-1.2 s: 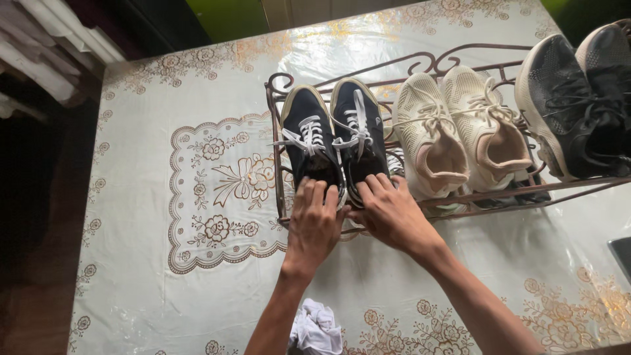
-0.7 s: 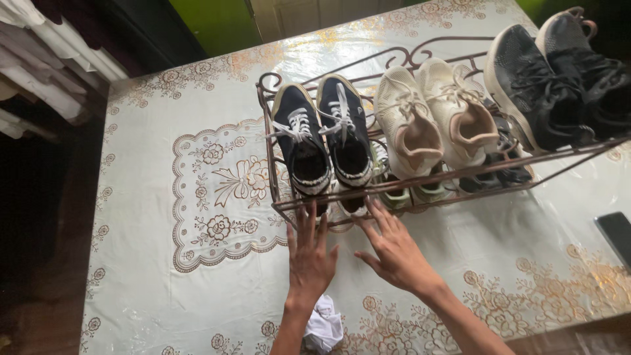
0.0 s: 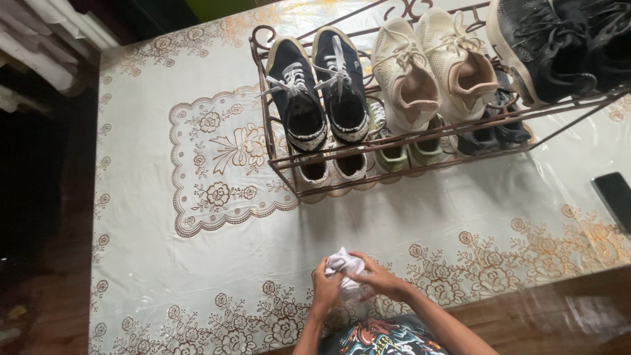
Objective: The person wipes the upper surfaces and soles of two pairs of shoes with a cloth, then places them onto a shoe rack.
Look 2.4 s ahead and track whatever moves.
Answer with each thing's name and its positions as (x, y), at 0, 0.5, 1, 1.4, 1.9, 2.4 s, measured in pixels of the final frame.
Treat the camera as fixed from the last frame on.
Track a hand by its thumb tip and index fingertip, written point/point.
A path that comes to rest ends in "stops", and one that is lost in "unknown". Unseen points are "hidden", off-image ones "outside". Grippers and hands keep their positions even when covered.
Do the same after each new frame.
crumpled white cloth: (345, 271) (379, 274) (444, 237) (469, 233) (444, 243) (461, 238)
left hand: (345, 270)/(334, 256) (374, 285)/(366, 261) (414, 257)/(403, 241) (442, 261)/(427, 232) (429, 260)/(424, 238) (381, 188)/(366, 174)
right hand: (350, 275)/(351, 255) (381, 273)/(373, 268) (446, 250)/(439, 229) (456, 266)/(454, 238) (449, 261)/(437, 231) (469, 168)/(469, 158)

